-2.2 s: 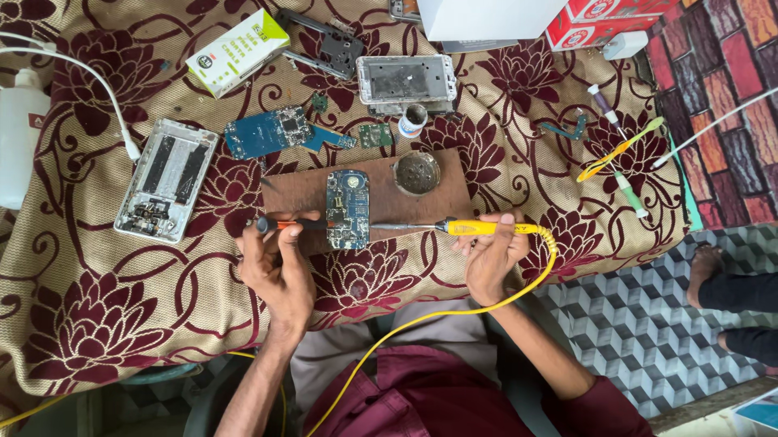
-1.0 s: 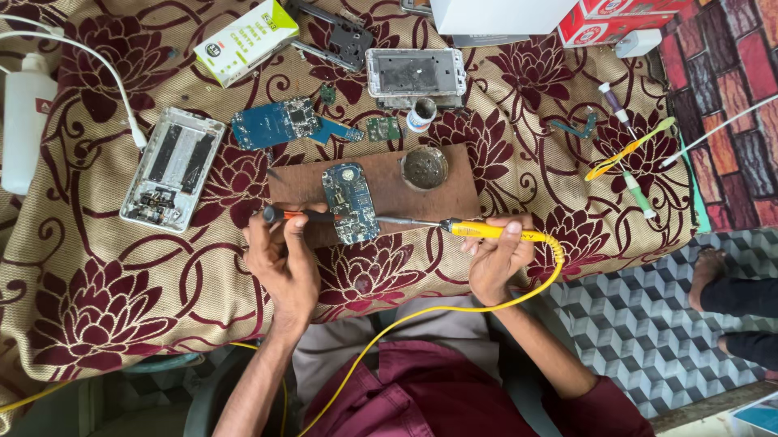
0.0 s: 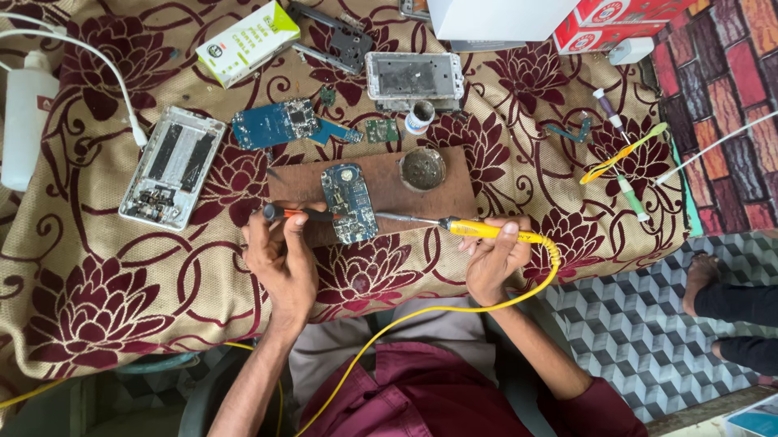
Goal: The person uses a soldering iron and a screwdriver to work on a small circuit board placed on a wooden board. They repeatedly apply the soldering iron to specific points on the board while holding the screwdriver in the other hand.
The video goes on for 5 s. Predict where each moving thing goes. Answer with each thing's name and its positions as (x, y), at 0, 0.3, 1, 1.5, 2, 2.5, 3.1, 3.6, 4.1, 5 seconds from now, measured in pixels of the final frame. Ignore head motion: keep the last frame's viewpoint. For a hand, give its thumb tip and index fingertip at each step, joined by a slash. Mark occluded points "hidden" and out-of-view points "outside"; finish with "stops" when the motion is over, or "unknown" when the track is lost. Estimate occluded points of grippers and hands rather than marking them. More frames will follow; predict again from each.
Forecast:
yellow soldering iron: (468, 228) (468, 232) (467, 234) (467, 233) (466, 231) (464, 237) (455, 236) (456, 239) stops
right hand: (513, 230)/(491, 226) (515, 230)/(492, 225) (515, 232)/(492, 228) (515, 232)/(492, 227) (513, 231)/(490, 226) (507, 234)/(487, 234) (495, 236)/(475, 236) (499, 235)/(479, 235) (501, 234)/(482, 231) (504, 239)/(483, 233)

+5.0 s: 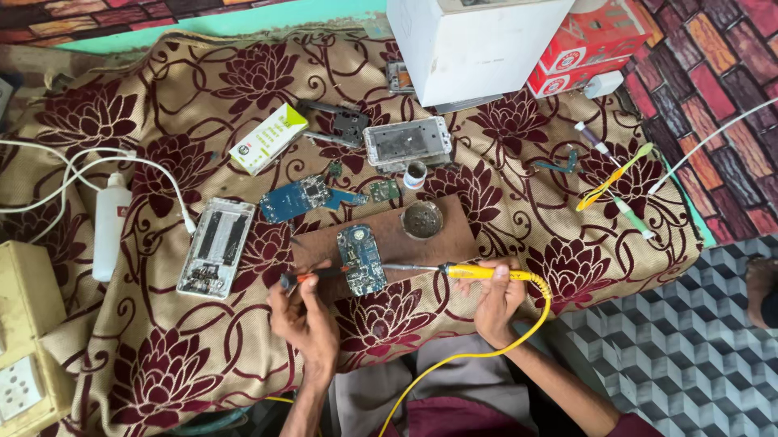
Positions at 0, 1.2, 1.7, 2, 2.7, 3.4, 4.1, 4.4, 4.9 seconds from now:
yellow soldering iron: (463, 272) (461, 277) (436, 274) (432, 259) (449, 257) (477, 268) (473, 268) (470, 267) (467, 271)
black and orange screwdriver: (309, 276) (310, 276) (308, 274) (309, 277) (308, 275) (312, 282) (324, 294) (315, 288) (319, 288)
left hand: (308, 277)/(305, 274) (309, 279)/(311, 275) (310, 279)/(313, 274) (309, 281)/(307, 276) (308, 279)/(312, 276) (315, 281)/(315, 278) (325, 292)/(326, 293) (315, 288)/(304, 296) (322, 287)/(325, 287)
right hand: (503, 269)/(484, 265) (497, 274)/(482, 272) (453, 267)/(459, 275) (448, 241)/(465, 268) (476, 236)/(466, 254) (523, 267)/(498, 262) (516, 267)/(494, 264) (510, 269)/(492, 263) (505, 274)/(492, 272)

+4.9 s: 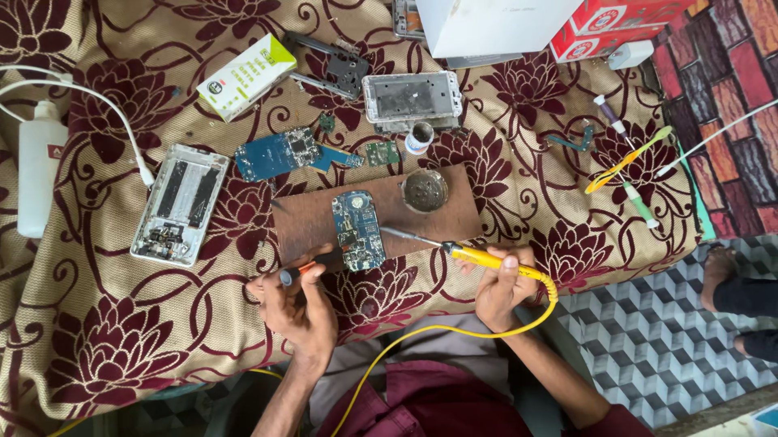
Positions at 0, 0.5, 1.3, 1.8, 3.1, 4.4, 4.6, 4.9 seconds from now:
yellow soldering iron: (468, 254) (468, 252) (464, 252) (464, 252) (469, 256) (480, 252) (486, 242) (492, 237)
right hand: (509, 260)/(494, 256) (507, 258)/(492, 253) (503, 257)/(488, 251) (501, 255)/(488, 251) (512, 258)/(495, 254) (526, 252)/(503, 249) (528, 237)/(506, 238) (538, 230)/(511, 232)

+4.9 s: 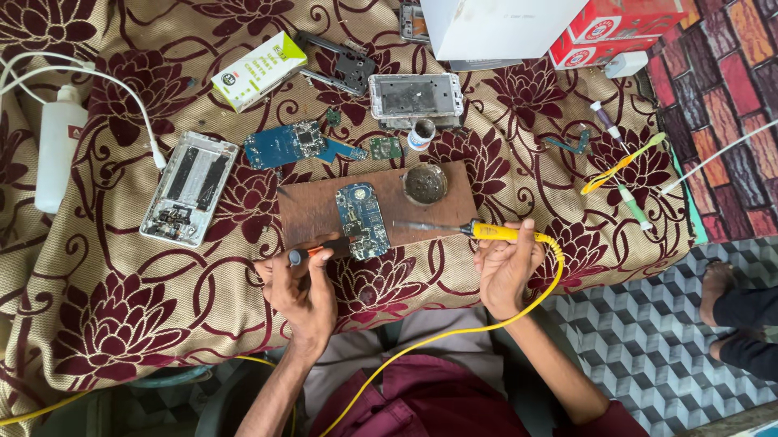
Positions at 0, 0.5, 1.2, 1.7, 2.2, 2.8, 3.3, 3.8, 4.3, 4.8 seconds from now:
yellow soldering iron: (489, 232) (488, 237) (480, 247) (475, 246) (478, 249) (474, 252) (461, 266) (456, 267) (460, 266) (457, 259)
right hand: (533, 225)/(507, 227) (536, 230)/(507, 230) (531, 240)/(505, 239) (523, 241)/(501, 241) (528, 243)/(505, 244) (518, 249)/(507, 252) (497, 272)/(500, 270) (489, 278)/(494, 274) (495, 269)/(494, 268) (494, 264)/(491, 268)

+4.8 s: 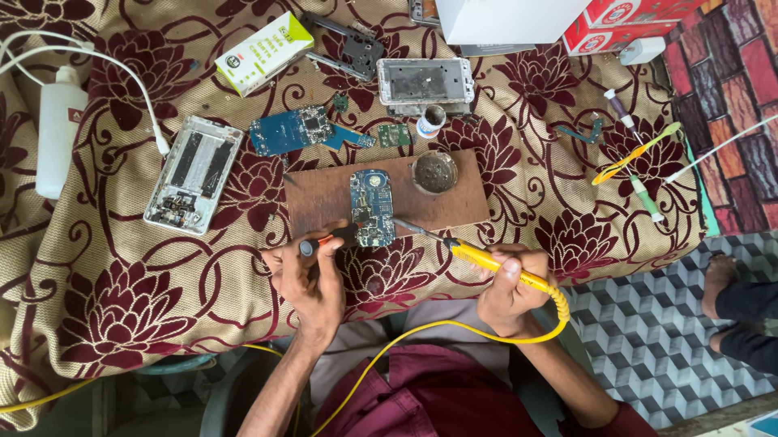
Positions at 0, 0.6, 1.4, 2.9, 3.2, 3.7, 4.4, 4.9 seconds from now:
yellow soldering iron: (470, 254) (472, 258) (497, 201) (481, 229) (480, 230) (485, 223) stops
black and orange screwdriver: (328, 239) (329, 241) (330, 241) (306, 226) (309, 225) (323, 234) (321, 234) (314, 237)
left hand: (332, 241)/(332, 238) (332, 241)/(331, 242) (335, 241)/(331, 239) (305, 227)/(298, 227) (308, 226)/(301, 232) (326, 232)/(317, 234) (322, 235)/(310, 239) (314, 240)/(305, 241)
right hand: (509, 260)/(506, 263) (510, 263)/(507, 267) (535, 200)/(526, 205) (524, 240)/(511, 222) (531, 233)/(503, 222) (530, 226)/(504, 216) (523, 233)/(508, 219) (530, 232)/(512, 223)

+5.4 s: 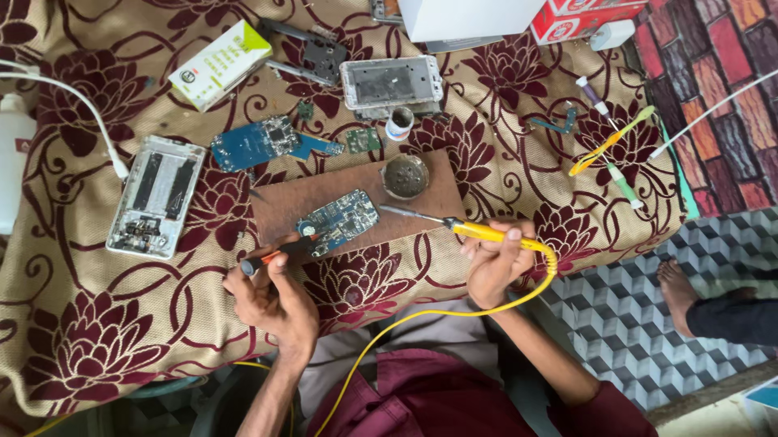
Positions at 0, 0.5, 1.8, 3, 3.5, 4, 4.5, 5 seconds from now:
right hand: (517, 234)/(498, 231) (516, 230)/(497, 228) (516, 222)/(497, 228) (500, 219)/(485, 229) (515, 209)/(494, 213) (519, 216)/(496, 216) (516, 220)/(493, 219) (509, 221)/(487, 218)

